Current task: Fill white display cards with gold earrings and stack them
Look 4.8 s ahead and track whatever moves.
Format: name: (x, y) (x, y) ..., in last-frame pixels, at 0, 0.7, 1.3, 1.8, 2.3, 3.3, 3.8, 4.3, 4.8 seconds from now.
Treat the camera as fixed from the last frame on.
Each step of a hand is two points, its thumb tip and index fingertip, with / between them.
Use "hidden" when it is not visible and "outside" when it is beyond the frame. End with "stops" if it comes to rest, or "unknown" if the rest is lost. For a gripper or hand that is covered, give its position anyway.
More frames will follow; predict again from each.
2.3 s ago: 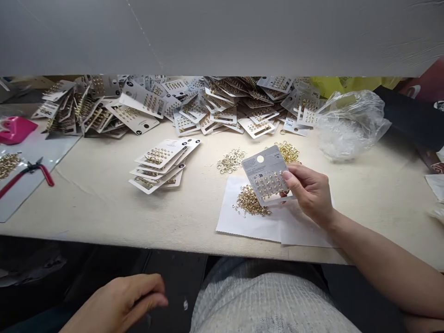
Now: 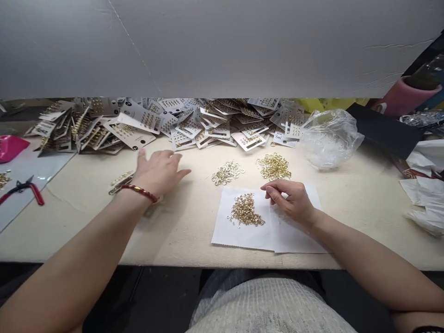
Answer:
white display card with gold earrings: (249, 141) (246, 137) (292, 154) (293, 155) (282, 160) (278, 164) (259, 160) (233, 150) (232, 150)
small stack of filled earring cards: (132, 183) (142, 186) stops
left hand: (192, 166)/(187, 159) (232, 137)/(226, 139) (262, 163)/(261, 171) (259, 168)/(261, 175) (264, 173)/(264, 172) (264, 178)/(263, 182) (269, 177)/(267, 169) (254, 164)/(246, 158) (254, 165)/(248, 161)
right hand: (268, 188)/(261, 192) (272, 186)/(266, 190) (301, 154)/(298, 159) (298, 155)/(294, 157) (285, 167)/(286, 165) (278, 177)/(278, 168) (290, 169)/(284, 170) (285, 189)/(284, 195) (277, 194)/(278, 198)

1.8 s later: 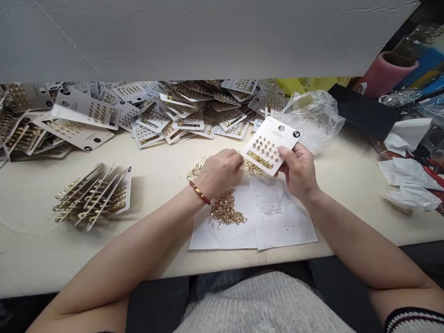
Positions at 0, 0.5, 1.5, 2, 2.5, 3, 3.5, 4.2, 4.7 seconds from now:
white display card with gold earrings: (272, 146) (259, 153) (255, 157) (232, 154) (196, 146) (197, 146) (203, 149) (204, 150) (207, 149)
left hand: (238, 163)/(240, 170) (240, 169)/(240, 168) (243, 174)/(241, 178) (245, 173)/(244, 164) (224, 160)/(217, 153) (226, 161)/(220, 156) (230, 165)/(225, 159) (233, 167)/(226, 160) (234, 165)/(226, 160)
right hand: (277, 146)/(274, 147) (264, 160)/(265, 158) (255, 172)/(256, 162) (268, 163)/(261, 164) (267, 183)/(266, 189) (259, 189)/(260, 193) (262, 185)/(263, 192) (253, 194)/(257, 199) (232, 196)/(235, 196)

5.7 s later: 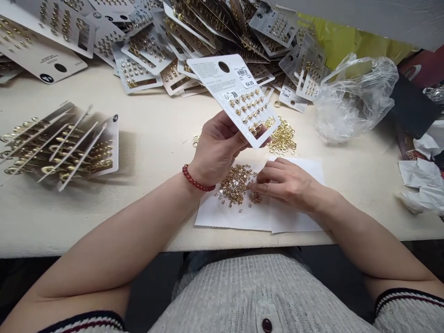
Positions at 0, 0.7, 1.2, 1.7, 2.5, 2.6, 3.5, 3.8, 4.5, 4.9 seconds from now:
white display card with gold earrings: (234, 99) (233, 99) (236, 101) (249, 113) (268, 127) (269, 128) (266, 133) (264, 133) (268, 138) (254, 123)
left hand: (262, 129)/(251, 114) (260, 129)/(255, 125) (264, 133)/(256, 125) (272, 143)/(268, 132) (284, 154)/(272, 155) (286, 155)/(273, 155) (286, 154)/(282, 153) (282, 155)/(280, 153) (276, 158)/(278, 159) (276, 151)/(274, 140)
right hand: (256, 188)/(246, 188) (261, 172)/(264, 177) (256, 173)/(261, 175) (290, 149)/(292, 148) (289, 151)/(302, 146) (288, 151)/(301, 147) (285, 149)/(284, 144) (283, 152)/(282, 152) (280, 155)/(284, 147) (287, 149)/(290, 137)

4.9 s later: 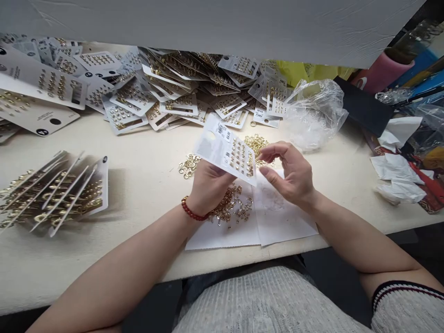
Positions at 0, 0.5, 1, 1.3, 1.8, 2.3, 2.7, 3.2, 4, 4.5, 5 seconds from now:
white display card with gold earrings: (226, 150) (215, 144) (227, 152) (236, 154) (240, 158) (240, 156) (239, 154) (241, 157) (243, 157) (239, 156) (236, 158)
left hand: (249, 170)/(247, 161) (241, 168)/(238, 160) (248, 170)/(248, 166) (250, 172)/(251, 168) (249, 175)/(253, 169) (248, 173)/(253, 170) (248, 173)/(251, 171) (248, 175)/(249, 175) (258, 176)/(252, 176) (257, 174)/(250, 175) (254, 172)/(253, 174)
right hand: (260, 166)/(259, 157) (266, 174)/(268, 177) (264, 164)/(265, 166) (256, 170)/(261, 165) (258, 170)/(258, 171) (258, 172)/(260, 166) (256, 171)/(260, 164) (257, 173)/(259, 167) (260, 169)/(264, 165) (259, 169)/(264, 167) (260, 168)/(256, 163)

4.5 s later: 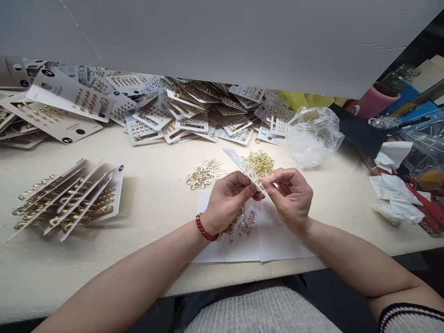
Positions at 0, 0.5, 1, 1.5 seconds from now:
white display card with gold earrings: (246, 171) (243, 173) (246, 175) (233, 160)
left hand: (262, 188)/(255, 188) (259, 186)/(258, 188) (256, 186)/(257, 188) (235, 172)/(236, 175)
right hand: (264, 183)/(269, 181) (265, 183)/(262, 178) (262, 186)/(259, 189) (329, 169)/(315, 167)

